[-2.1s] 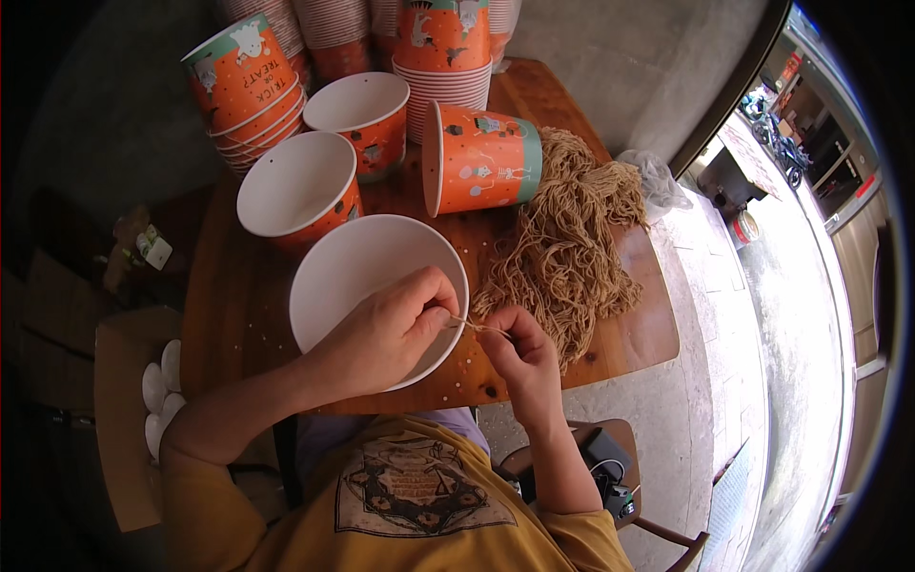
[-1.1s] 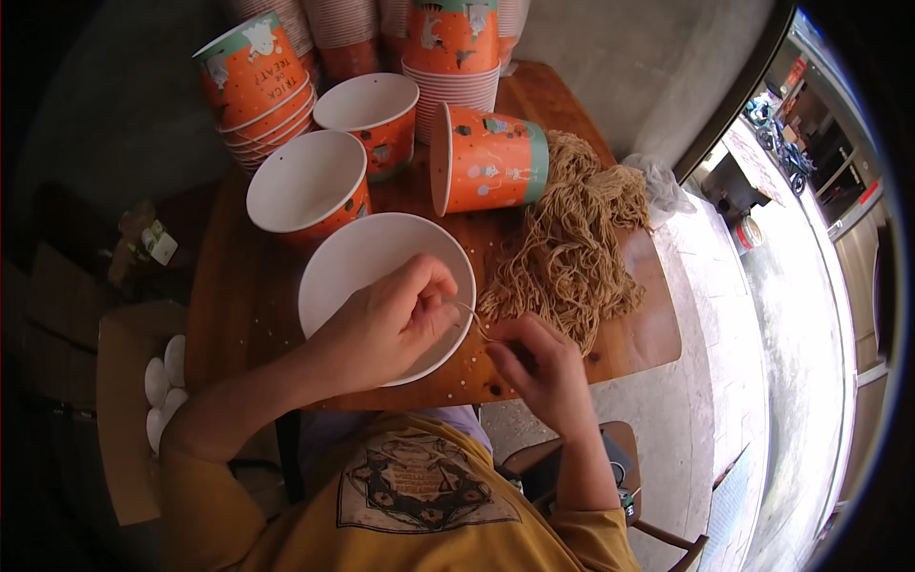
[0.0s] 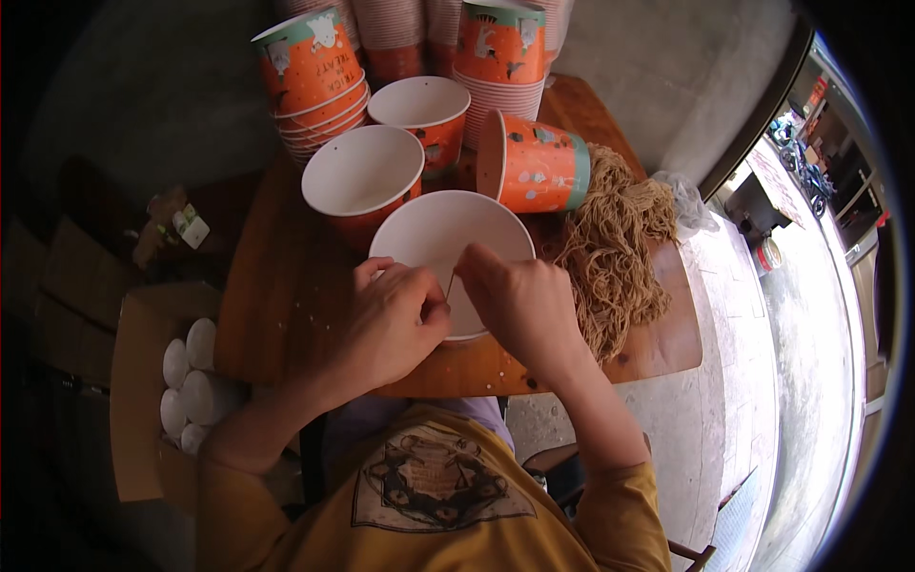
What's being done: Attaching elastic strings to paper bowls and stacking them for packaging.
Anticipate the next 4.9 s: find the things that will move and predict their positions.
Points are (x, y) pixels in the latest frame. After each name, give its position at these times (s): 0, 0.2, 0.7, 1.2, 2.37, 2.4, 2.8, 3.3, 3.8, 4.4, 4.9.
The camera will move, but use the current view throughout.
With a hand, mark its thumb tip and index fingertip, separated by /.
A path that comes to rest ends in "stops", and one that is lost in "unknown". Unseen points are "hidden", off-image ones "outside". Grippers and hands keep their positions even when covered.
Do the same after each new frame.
orange Halloween paper bowl: (450, 263) (450, 252) (451, 249) (466, 262) (464, 242) (464, 242) (464, 242) (464, 242) (454, 260) (453, 262) (459, 255)
tan elastic string: (450, 282) (452, 269) (447, 265) (442, 270) (527, 281) (526, 280) (556, 266) (549, 250) (491, 230) (481, 228) (508, 212)
left hand: (435, 309)/(431, 303) (418, 313)/(416, 296) (426, 317)/(429, 300) (415, 328)/(422, 321) (503, 380)/(504, 376) (503, 377)/(502, 373) (508, 364)/(497, 357) (520, 332)/(515, 315) (439, 298)/(453, 269) (425, 298)/(452, 263) (445, 307)/(469, 275)
right hand: (470, 268)/(477, 266) (479, 242)/(487, 241) (471, 241)/(480, 238) (462, 241)/(474, 240) (577, 302)/(555, 296) (578, 305)/(556, 299) (596, 311)/(591, 294) (523, 345)/(529, 320) (506, 308)/(509, 301) (478, 318)/(485, 307) (479, 329)/(484, 315)

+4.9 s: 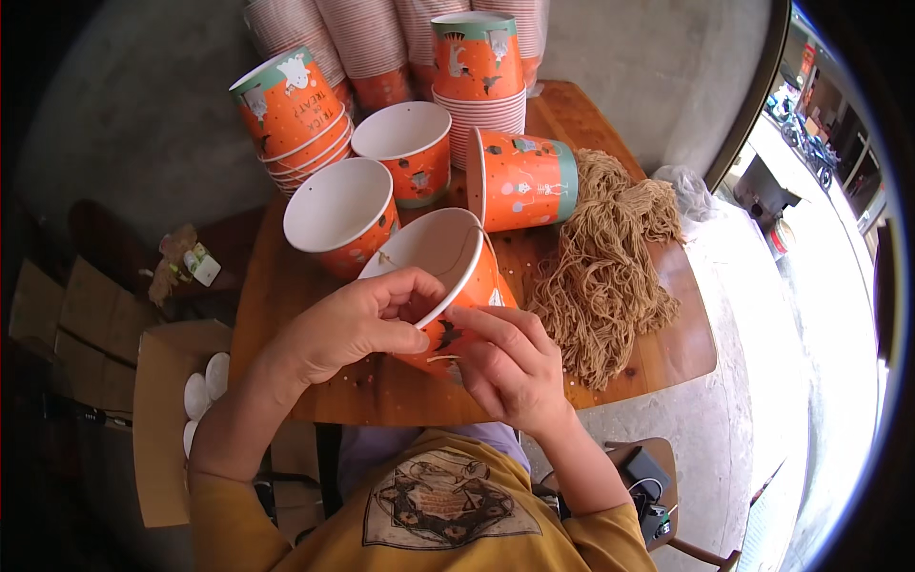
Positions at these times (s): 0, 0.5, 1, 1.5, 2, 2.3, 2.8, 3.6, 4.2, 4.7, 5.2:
orange Halloween paper bowl: (437, 289) (440, 291) (437, 294) (439, 291) (429, 302) (430, 299) (400, 292) stops
tan elastic string: (486, 239) (484, 243) (495, 240) (507, 247) (492, 252) (510, 279) (498, 278) (482, 291) (478, 289) (481, 337) (486, 337)
left hand: (426, 342)/(451, 307) (439, 349)/(459, 312) (448, 366)/(472, 320) (456, 372)/(481, 334) (478, 343)/(480, 340) (466, 328)/(462, 323) (476, 331)/(482, 306) (467, 332)/(464, 331) (456, 325)/(459, 324) (483, 336)/(488, 334) (484, 338)/(492, 336)
right hand: (467, 360)/(468, 347) (482, 344)/(490, 330) (484, 346)/(486, 356) (484, 352)/(487, 359) (490, 351)/(494, 360) (512, 344)/(515, 332) (487, 333)/(489, 329) (470, 345)/(470, 346) (487, 341)/(488, 323) (475, 329)/(468, 315) (478, 324)/(473, 312)

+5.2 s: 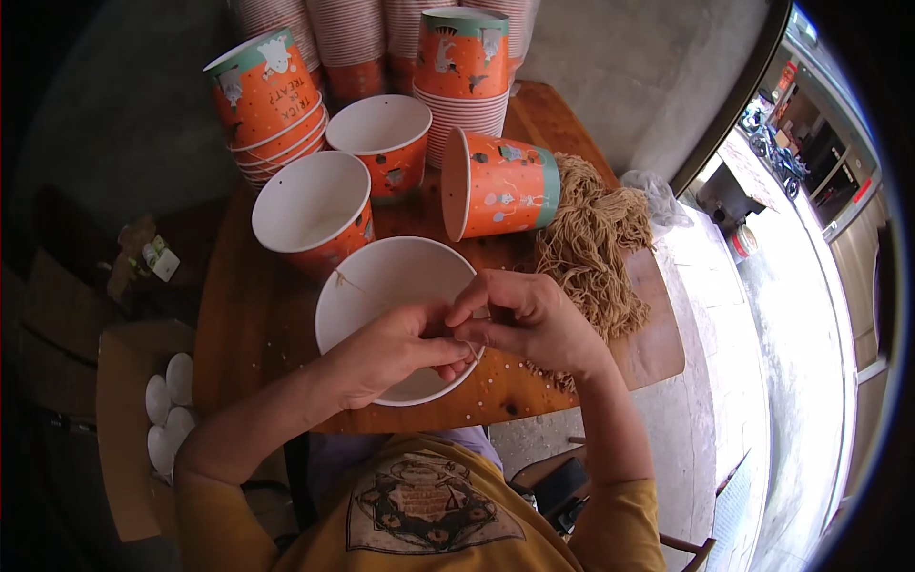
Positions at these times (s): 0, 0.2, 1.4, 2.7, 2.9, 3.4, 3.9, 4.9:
tan elastic string: (472, 346) (472, 353) (485, 340) (481, 347) (479, 338) (477, 322) stops
left hand: (469, 347)/(476, 344) (469, 349)/(476, 344) (475, 339)/(485, 337) (468, 337)/(501, 305) (463, 340)/(488, 285) (467, 346)/(468, 326) (465, 340)/(468, 328) (451, 342)/(469, 315)
right hand: (464, 334)/(459, 321) (461, 339)/(456, 329) (483, 367)/(485, 351) (485, 360)/(488, 332) (479, 355)/(484, 332) (483, 347)/(488, 338) stops

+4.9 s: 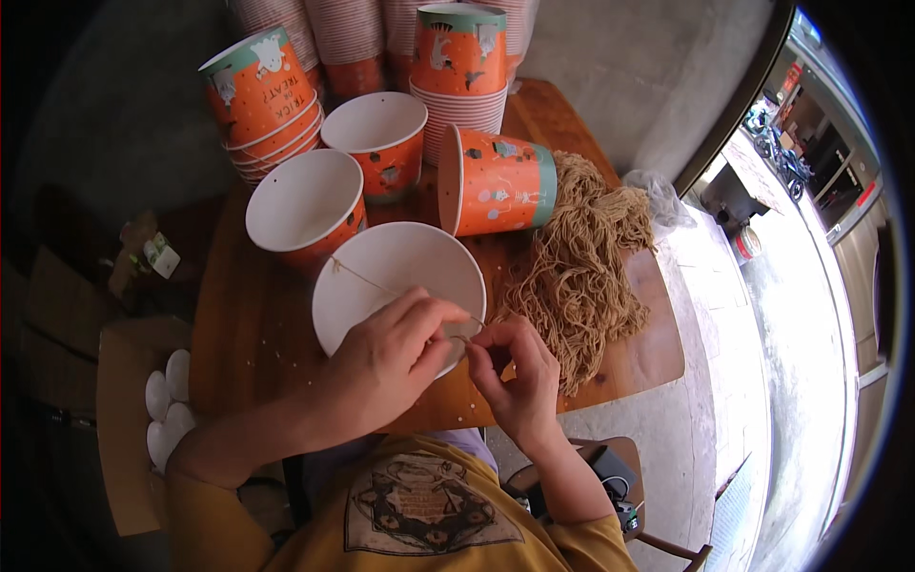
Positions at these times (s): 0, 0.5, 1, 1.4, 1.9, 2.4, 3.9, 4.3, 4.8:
left hand: (439, 344)/(458, 317) (452, 345)/(455, 335) (457, 342)/(459, 296) (458, 338)/(461, 296) (464, 336)/(461, 300) (467, 343)/(472, 304) (452, 344)/(458, 338) (455, 348)/(456, 338) (443, 351)/(446, 339)
right hand: (470, 349)/(481, 343) (466, 356)/(478, 346) (474, 344)/(482, 341) (477, 348)/(489, 335) (481, 354)/(482, 336) (479, 344)/(489, 336) (470, 360)/(486, 341) (474, 367)/(490, 350) (473, 374)/(482, 355)

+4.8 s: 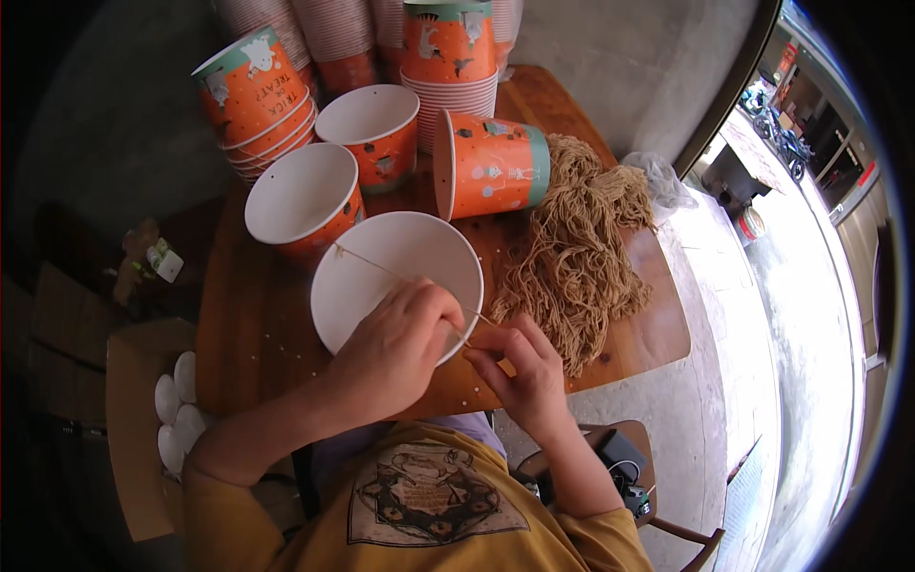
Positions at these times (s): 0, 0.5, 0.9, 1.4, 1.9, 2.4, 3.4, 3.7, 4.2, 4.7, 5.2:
orange Halloween paper bowl: (397, 286) (410, 303) (404, 298) (395, 294) (397, 308) (152, 274) (241, 83) stops
tan elastic string: (480, 316) (445, 295) (411, 305) (408, 279) (420, 287) hidden hidden hidden hidden hidden hidden
orange Halloween paper bowl: (305, 202) (305, 202) (305, 202) (305, 202) (305, 202) (305, 202) (305, 202) (307, 205) (312, 245) (311, 252) (311, 252)
tan elastic string: hidden hidden hidden hidden hidden hidden hidden hidden (523, 240) (480, 319) (466, 328)
left hand: (442, 331)/(445, 319) (383, 388)/(385, 376) (411, 356)/(400, 353) (408, 380)/(390, 362) (367, 395)/(373, 382) (48, 331)/(39, 292) (249, 306)/(248, 274) (282, 253)/(291, 231) (349, 336)/(348, 287) (371, 394)/(379, 392) (360, 380)/(355, 402)
right hand: (475, 355)/(482, 334) (454, 337)/(448, 321) (427, 326)/(420, 318) (416, 302)/(419, 296) (429, 339)/(429, 318) (200, 231)/(205, 237) (462, 207)/(452, 190) (539, 260)/(534, 254) (464, 321)/(468, 302) (410, 391)/(406, 379) (370, 396)/(370, 374)

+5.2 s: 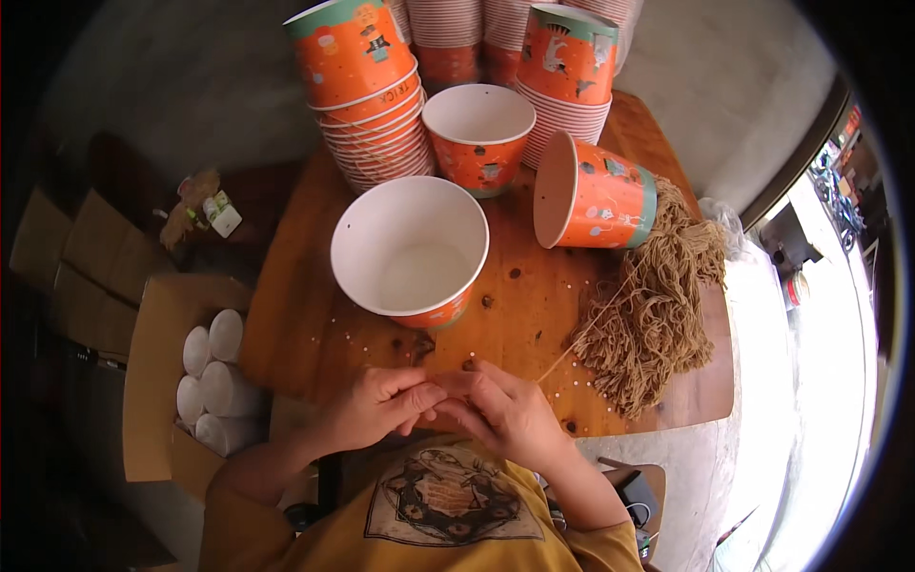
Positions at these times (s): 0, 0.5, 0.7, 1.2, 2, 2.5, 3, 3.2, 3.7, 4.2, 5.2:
orange Halloween paper bowl: (410, 252) (410, 252) (411, 248) (399, 283) (407, 278) (417, 278) (418, 275) (418, 275) (415, 293) (431, 287) (431, 287)
tan elastic string: (558, 360) (569, 367) (574, 367) (556, 365) (556, 363) (566, 367) (567, 355) (566, 355) (488, 322) (491, 315) (541, 341)
left hand: (441, 393)/(426, 411) (441, 349)/(431, 334) (425, 309)/(434, 279) (350, 315)/(379, 280) (435, 330)/(442, 307) (443, 342)/(447, 313) (458, 344)/(468, 307) (459, 345)/(469, 308) (476, 325)/(474, 326) (479, 311)/(482, 294) (524, 342)/(524, 343)
right hand: (448, 410)/(455, 389) (479, 394)/(482, 389) (493, 383)/(497, 380) (457, 346)/(463, 340) (461, 360)/(468, 349) (468, 344)/(481, 336) (467, 334)/(481, 327) (468, 335)/(481, 325) (484, 338)/(499, 328) (499, 326)/(503, 315) (545, 289)/(529, 282)

